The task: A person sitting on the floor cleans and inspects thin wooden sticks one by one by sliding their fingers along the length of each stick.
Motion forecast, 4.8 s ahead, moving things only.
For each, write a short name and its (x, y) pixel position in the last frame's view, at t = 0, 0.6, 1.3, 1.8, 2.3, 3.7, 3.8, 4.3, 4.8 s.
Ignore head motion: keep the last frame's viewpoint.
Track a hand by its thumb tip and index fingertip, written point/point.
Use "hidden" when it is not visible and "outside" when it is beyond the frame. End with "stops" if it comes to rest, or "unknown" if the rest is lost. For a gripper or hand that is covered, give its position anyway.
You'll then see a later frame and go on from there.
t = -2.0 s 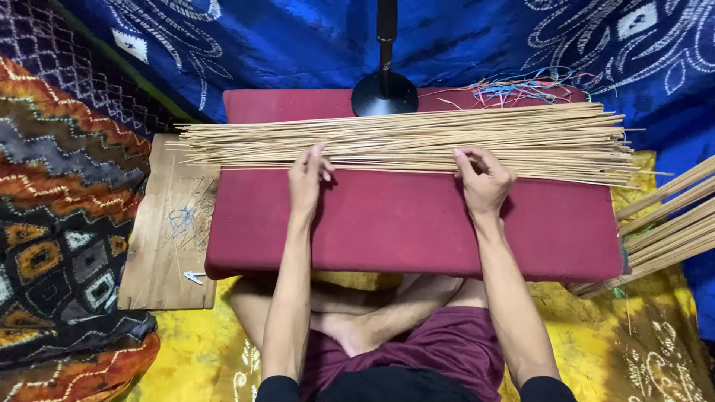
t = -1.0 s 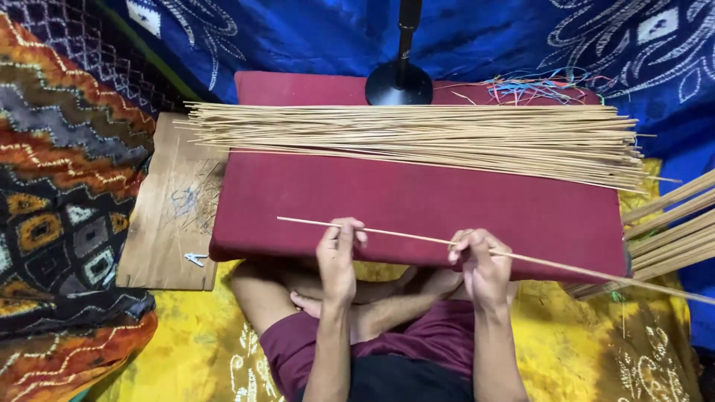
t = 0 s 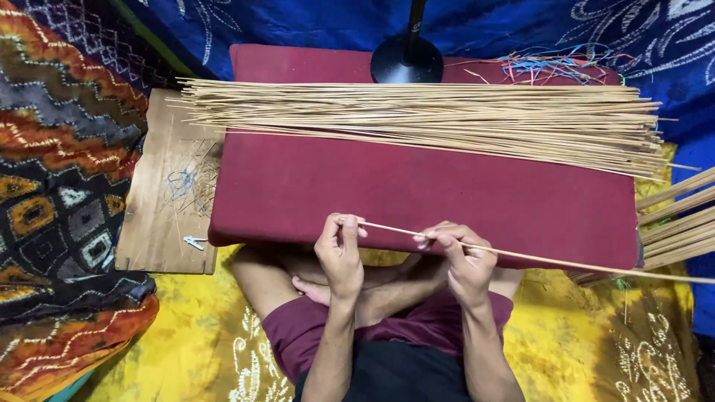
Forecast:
thin wooden stick: (536, 258) (530, 245) (532, 240) (529, 243) (525, 252) (522, 244) (522, 245) (518, 253) (518, 246)
left hand: (352, 215)/(363, 226) (359, 224)/(372, 227) (354, 220)/(362, 216) (355, 213)/(362, 220) (356, 213)/(362, 214) (354, 219)/(357, 219) (354, 214)/(357, 216) (347, 211)/(351, 214) (357, 209)/(353, 197)
right hand: (440, 233)/(427, 239) (457, 225)/(437, 231) (463, 218)/(444, 222) (460, 220)/(442, 224) (456, 224)/(437, 228) (456, 224)/(434, 229) (453, 223)/(433, 227) (440, 222)/(422, 226) (441, 217)/(422, 220)

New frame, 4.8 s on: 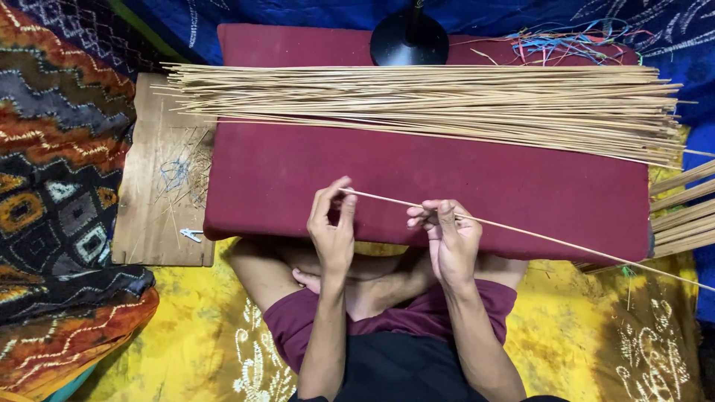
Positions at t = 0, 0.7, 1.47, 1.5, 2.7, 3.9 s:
thin wooden stick: (527, 232) (523, 239) (520, 217) (519, 214) (505, 221) (504, 219)
left hand: (356, 193)/(351, 181) (335, 198)/(344, 200) (355, 212)/(369, 215) (360, 213)/(374, 216) (378, 213)/(377, 220) (349, 209)/(352, 214)
right hand: (446, 201)/(425, 204) (446, 215)/(422, 215) (451, 207)/(431, 213) (452, 207)/(431, 213) stops

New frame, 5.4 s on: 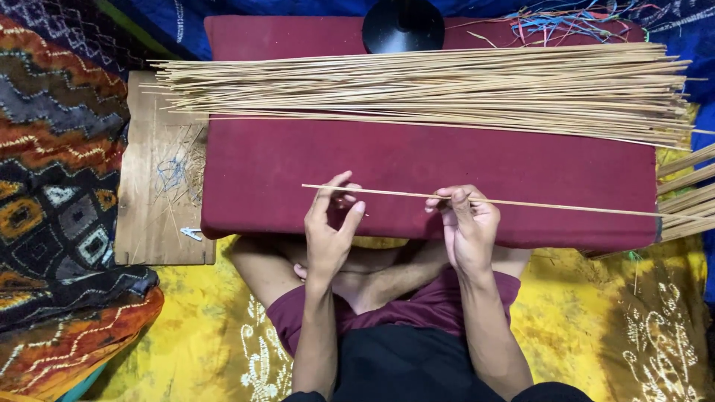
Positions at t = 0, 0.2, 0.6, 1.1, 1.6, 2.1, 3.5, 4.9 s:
thin wooden stick: (508, 203) (505, 205) (505, 208) (494, 212) (499, 211) (502, 208) (496, 216) (488, 214)
left hand: (363, 203)/(353, 176) (361, 200)/(365, 199) (383, 205)/(360, 206) (394, 217)/(369, 207) (356, 210)/(363, 212) (373, 216)/(378, 220) (364, 218)/(371, 222) (377, 215)/(352, 222)
right hand: (460, 189)/(441, 195) (450, 194)/(433, 201) (447, 199)/(431, 206) (434, 205)/(421, 214) (403, 225)/(409, 205) (401, 219)/(410, 215) (394, 225)/(399, 219) (428, 211)/(419, 218)

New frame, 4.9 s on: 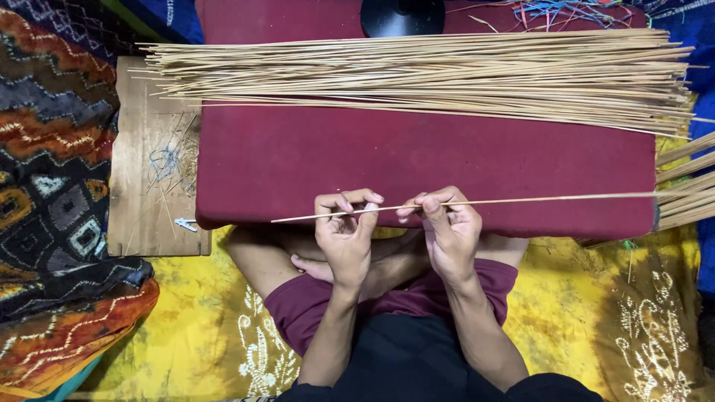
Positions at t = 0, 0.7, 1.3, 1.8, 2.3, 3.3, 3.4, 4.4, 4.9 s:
thin wooden stick: (494, 201) (496, 200) (496, 198) (496, 199) (496, 199) (482, 211) (482, 204) (484, 199) (483, 210)
left hand: (377, 202)/(351, 209) (381, 205)/(355, 203) (383, 205)/(356, 203) (384, 206)/(356, 203) (383, 205)/(355, 201) (382, 202)/(352, 198) (380, 200)/(351, 197) (382, 205)/(364, 203) (373, 197)/(354, 197)
right hand: (431, 198)/(421, 204) (436, 193)/(425, 198) (438, 193)/(427, 197) (437, 192)/(426, 196) (436, 193)/(425, 197) (418, 206)/(409, 206) (425, 200)/(414, 202) (436, 194)/(422, 196) (427, 200)/(415, 201)

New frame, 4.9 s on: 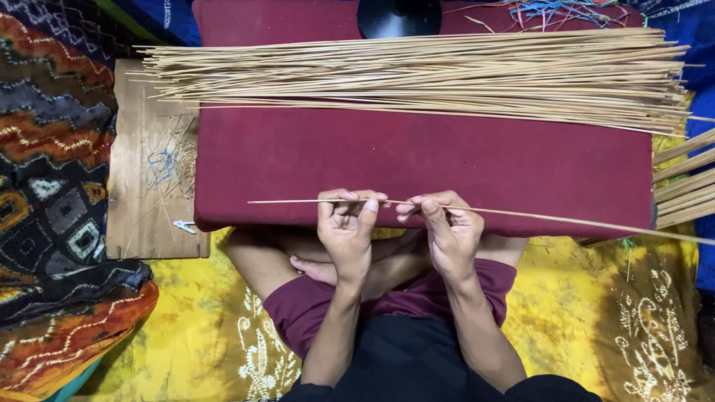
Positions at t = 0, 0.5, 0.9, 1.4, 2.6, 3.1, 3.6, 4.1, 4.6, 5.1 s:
thin wooden stick: (483, 210) (485, 203) (484, 203) (486, 204) (476, 199) (461, 199) (447, 200) (424, 197) (407, 201) (407, 212)
left hand: (373, 198)/(353, 198) (379, 195)/(361, 195) (382, 199)/(365, 197) (393, 204)/(378, 200) (366, 195)/(352, 196) (369, 193)/(345, 192) (372, 195)/(347, 190) (364, 194)/(336, 196) (375, 197)/(355, 202) (396, 211)/(375, 219)
right hand: (426, 200)/(414, 201) (437, 196)/(424, 198) (439, 199)/(426, 203) (447, 204)/(432, 207) (443, 193)/(436, 204) (436, 192)/(431, 198) (429, 193)/(427, 189) (437, 189)/(426, 186) (428, 198)/(422, 198) (413, 204)/(416, 214)

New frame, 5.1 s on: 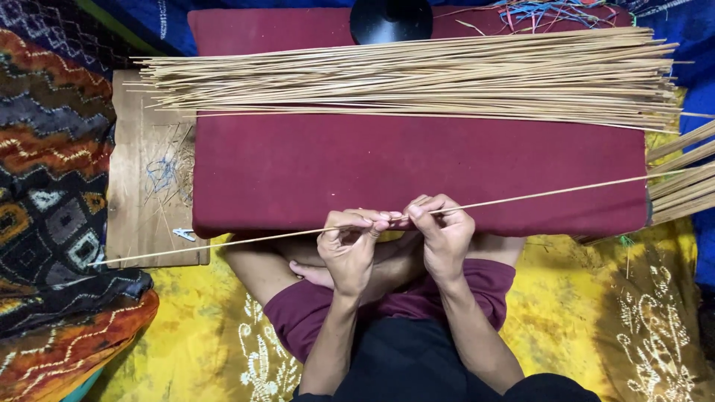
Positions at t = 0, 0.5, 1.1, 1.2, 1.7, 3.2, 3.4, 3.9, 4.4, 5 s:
thin wooden stick: (402, 218) (391, 215) (396, 213) (402, 212) (377, 219) (392, 210) (395, 211) (380, 213) (365, 221) (381, 213)
left hand: (391, 217)/(371, 226) (361, 212)/(343, 221) (360, 211)/(342, 220) (361, 211)/(342, 220) (381, 216)/(364, 227) (367, 206)/(346, 212) (361, 206)/(342, 212) (361, 208)/(342, 214) (371, 213)/(352, 220) (356, 207)/(337, 214)
right hand: (408, 210)/(411, 219) (394, 227)/(397, 220) (384, 222)/(387, 217) (383, 222)/(387, 217) (413, 203)/(414, 211) (401, 215)/(392, 208) (401, 214)/(390, 207) (413, 214)/(397, 205) (432, 203)/(405, 210) (410, 216)/(402, 202)

